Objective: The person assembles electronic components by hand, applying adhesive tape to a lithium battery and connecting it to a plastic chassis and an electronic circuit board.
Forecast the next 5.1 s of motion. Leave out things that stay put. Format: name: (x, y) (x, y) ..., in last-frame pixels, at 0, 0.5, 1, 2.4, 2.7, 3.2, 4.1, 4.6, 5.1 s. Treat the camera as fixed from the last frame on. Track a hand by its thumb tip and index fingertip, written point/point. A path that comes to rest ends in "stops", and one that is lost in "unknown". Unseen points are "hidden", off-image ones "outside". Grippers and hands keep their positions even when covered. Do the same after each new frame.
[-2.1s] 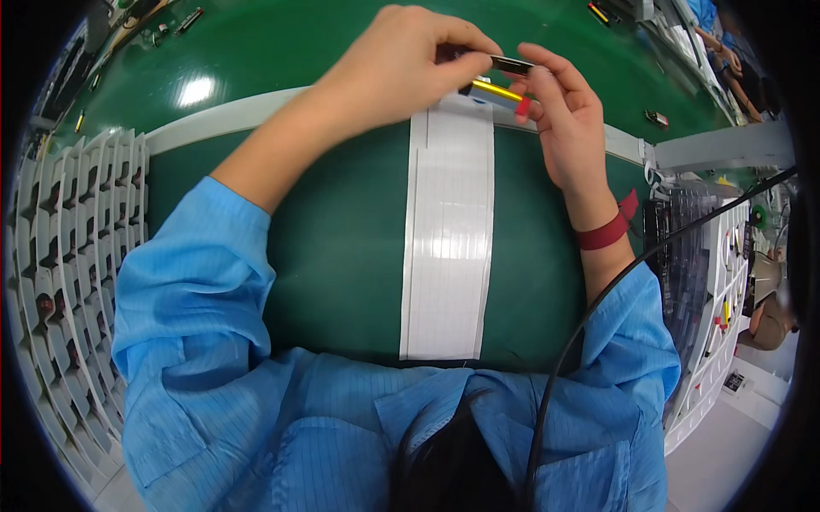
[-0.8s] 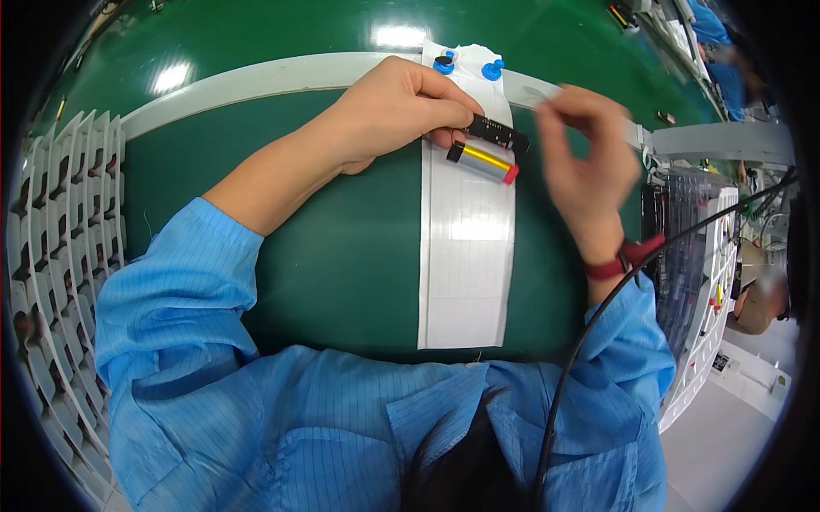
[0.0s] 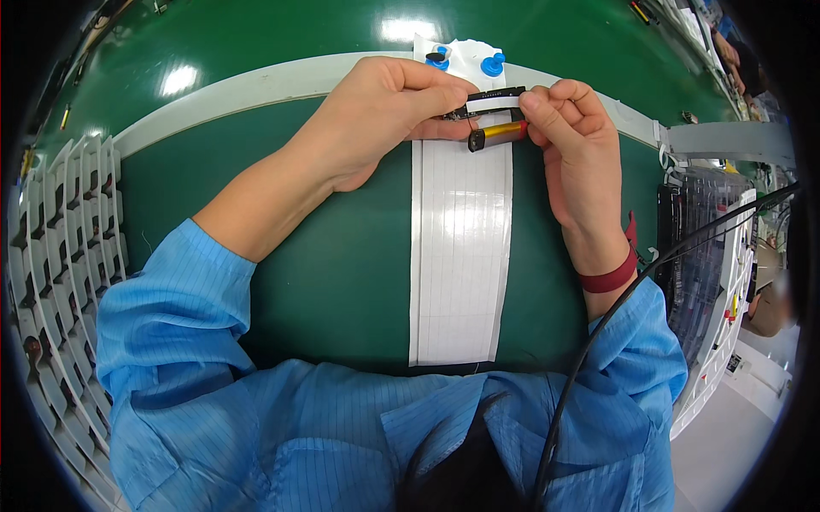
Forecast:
black circuit board with wired battery: (493, 118) (496, 121) (509, 157) (495, 156) (495, 153) (494, 152) (481, 79) (492, 100) (501, 108)
white-backed adhesive tape strip: (493, 104) (492, 110) (502, 132) (500, 136) (501, 130) (499, 129) hidden hidden hidden
left hand: (464, 91)/(475, 94) (467, 102)/(477, 99) (491, 141)/(508, 117) (495, 147)/(503, 120) (496, 144)/(505, 120) (495, 146)/(506, 122) (460, 74)/(494, 56) (475, 103)/(487, 70) (484, 132)/(491, 74)
right hand: (531, 100)/(547, 92) (526, 107)/(547, 94) (524, 116)/(535, 85) (517, 130)/(537, 94) (519, 122)/(539, 84) (517, 125)/(529, 101) (554, 70)/(531, 60) (516, 106)/(499, 87) (514, 106)/(511, 81)

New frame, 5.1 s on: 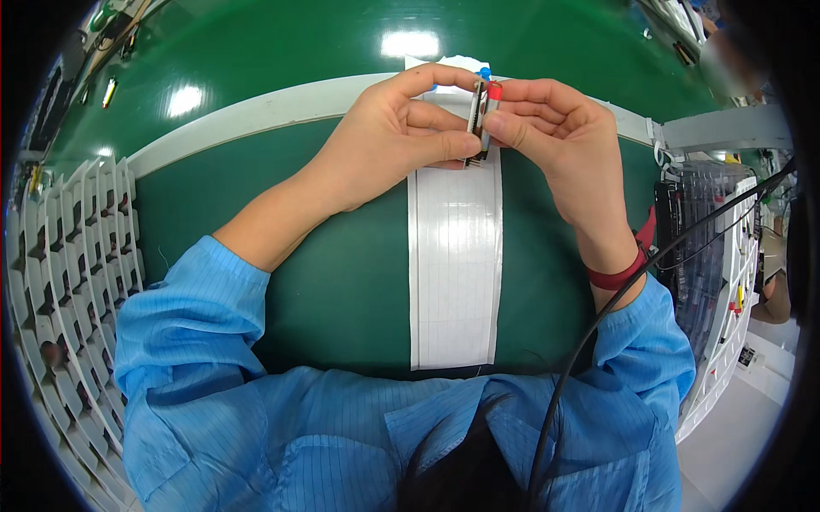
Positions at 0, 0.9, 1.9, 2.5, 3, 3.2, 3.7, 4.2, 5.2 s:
black circuit board with wired battery: (483, 120) (478, 132) hidden (586, 65) stops
black circuit board with wired battery: hidden hidden outside (460, 52) (483, 91) (469, 100) stops
white-backed adhesive tape strip: hidden hidden hidden hidden hidden (502, 214) (471, 92) stops
left hand: (470, 143)/(475, 87) (481, 159)/(475, 77) outside (432, 47)/(448, 38) (458, 84)/(467, 86) (448, 78)/(464, 84) stops
right hand: (496, 116)/(493, 93) (499, 126)/(498, 89) (543, 18)/(531, 22) (501, 152)/(499, 130) (503, 162)/(501, 139) (547, 199)/(567, 161) (507, 84)/(518, 67) (511, 86)/(515, 67) (505, 83)/(511, 68)

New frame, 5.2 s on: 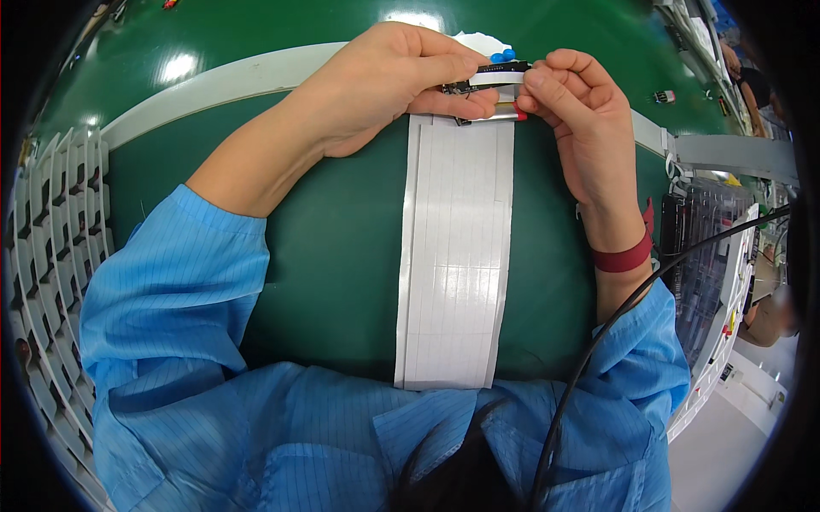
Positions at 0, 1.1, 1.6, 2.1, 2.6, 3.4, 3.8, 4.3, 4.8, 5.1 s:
black circuit board with wired battery: (491, 90) (520, 117) (506, 118) (512, 109) (512, 110) (515, 84) (518, 89) (519, 90) (518, 91) (512, 88)
white-backed adhesive tape strip: (497, 78) (526, 108) (510, 102) (514, 90) (515, 90) (710, 98) stops
left hand: (478, 61)/(490, 68) (498, 107)/(510, 104) (512, 122)/(513, 95) (514, 113)/(517, 84) (508, 103)/(524, 90) (502, 77)/(510, 53) (500, 89)/(509, 57) (501, 109)/(509, 53) (505, 113)/(508, 53) (506, 137)/(521, 53)
right hand: (537, 74)/(544, 59) (559, 89)/(559, 73) (529, 86)/(539, 70) (538, 85)/(560, 72) (539, 82)/(552, 69) (524, 80)/(514, 74) (538, 88)/(525, 70) (530, 89)/(526, 66) (526, 93)/(523, 70) (522, 88)/(529, 68)

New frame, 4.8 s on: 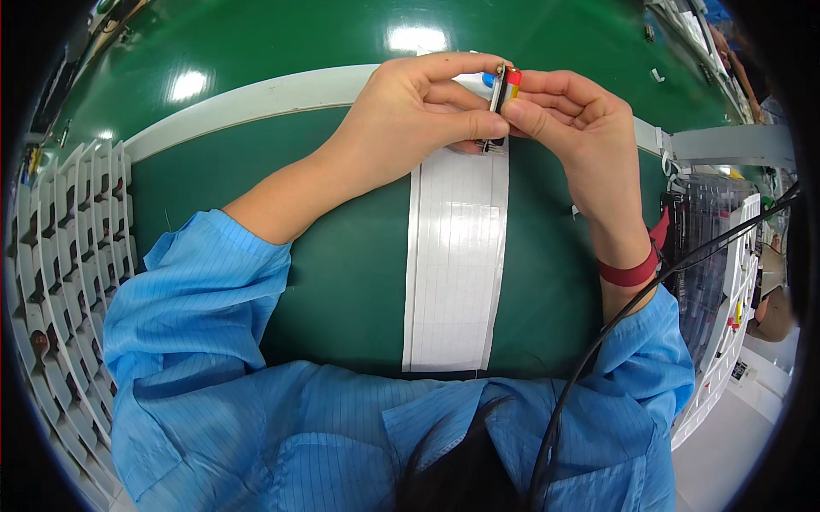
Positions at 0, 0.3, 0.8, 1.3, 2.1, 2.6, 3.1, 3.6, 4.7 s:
black circuit board with wired battery: (504, 104) (498, 102) (501, 136) (582, 52) (601, 40) stops
black circuit board with wired battery: hidden hidden outside outside (527, 84) (478, 21) (466, 39) (467, 51) (497, 100)
white-backed adhesive tape strip: hidden hidden hidden hidden hidden hidden hidden (490, 124) (499, 90)
left hand: (497, 124)/(498, 67) (500, 146)/(510, 67) (499, 180)/(515, 70) outside (492, 83)/(504, 69) outside/(452, 12) (429, 23)/(455, 28) (433, 33)/(453, 32) (473, 79)/(488, 82)
right hand: (514, 104)/(511, 83) (511, 100)/(518, 80) (531, 102)/(522, 93) (599, 42)/(600, 46) (566, 83)/(557, 63) (520, 103)/(530, 71) (498, 103)/(498, 73) (516, 145)/(523, 111) (534, 83)/(542, 65)

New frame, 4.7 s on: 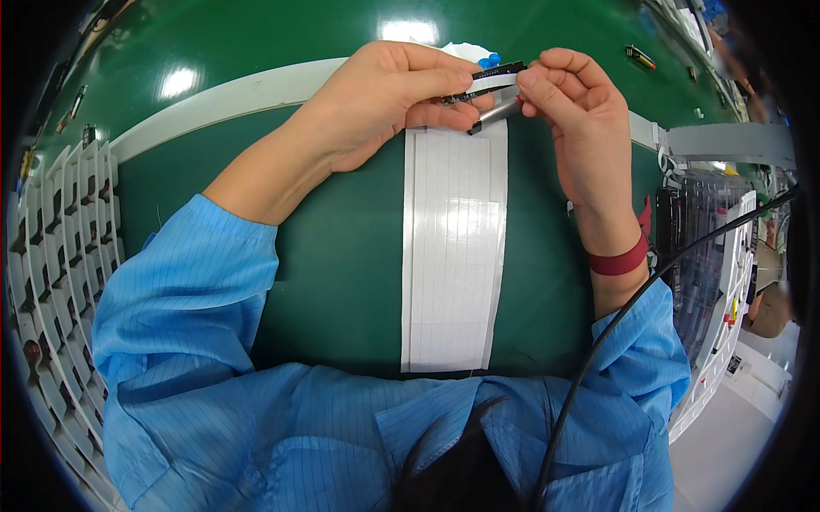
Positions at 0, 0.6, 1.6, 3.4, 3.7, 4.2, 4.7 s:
black circuit board with wired battery: (492, 92) (504, 134) (497, 114) (506, 93) (509, 95) (509, 88) (580, 56)
white-backed adhesive tape strip: (493, 82) (500, 118) (507, 99) (672, 84) stops
left hand: (467, 71)/(482, 75) (485, 107)/(502, 107) (495, 117)/(509, 99) (483, 121)/(493, 73) unknown
right hand: (530, 76)/(537, 58) (537, 97)/(540, 71) (529, 88)/(545, 76) (512, 90)/(512, 70) (511, 91)/(513, 72) (513, 86)/(518, 63) (603, 49)/(601, 39)

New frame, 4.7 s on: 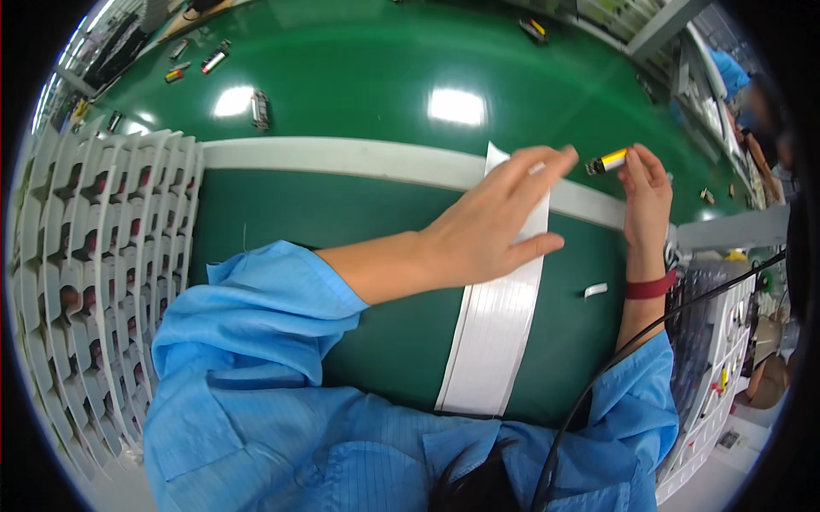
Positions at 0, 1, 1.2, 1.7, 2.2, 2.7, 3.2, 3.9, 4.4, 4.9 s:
black circuit board with wired battery: (607, 161) (646, 172) stops
black circuit board with wired battery: hidden outside (446, 15) (477, 74) (529, 209) (523, 211) (513, 226) (513, 228) (513, 228) (509, 216)
left hand: (550, 233)/(561, 149) outside (447, 24)/(440, 3) (487, 65)/(494, 56) (537, 215)/(549, 189) (527, 62)/(523, 57) (449, 9)/(426, 1) (445, 1)/(428, 4) (530, 57)/(529, 53) (504, 30)/(523, 20)
right hand: (626, 156)/(626, 145) (536, 220)/(541, 211) (539, 220)/(541, 211) (541, 205)/(541, 198) (552, 213)/(549, 200) (545, 215)/(543, 202) (534, 230)/(534, 220) (532, 234)/(534, 223) (531, 235)/(534, 223) (529, 220)/(528, 213)

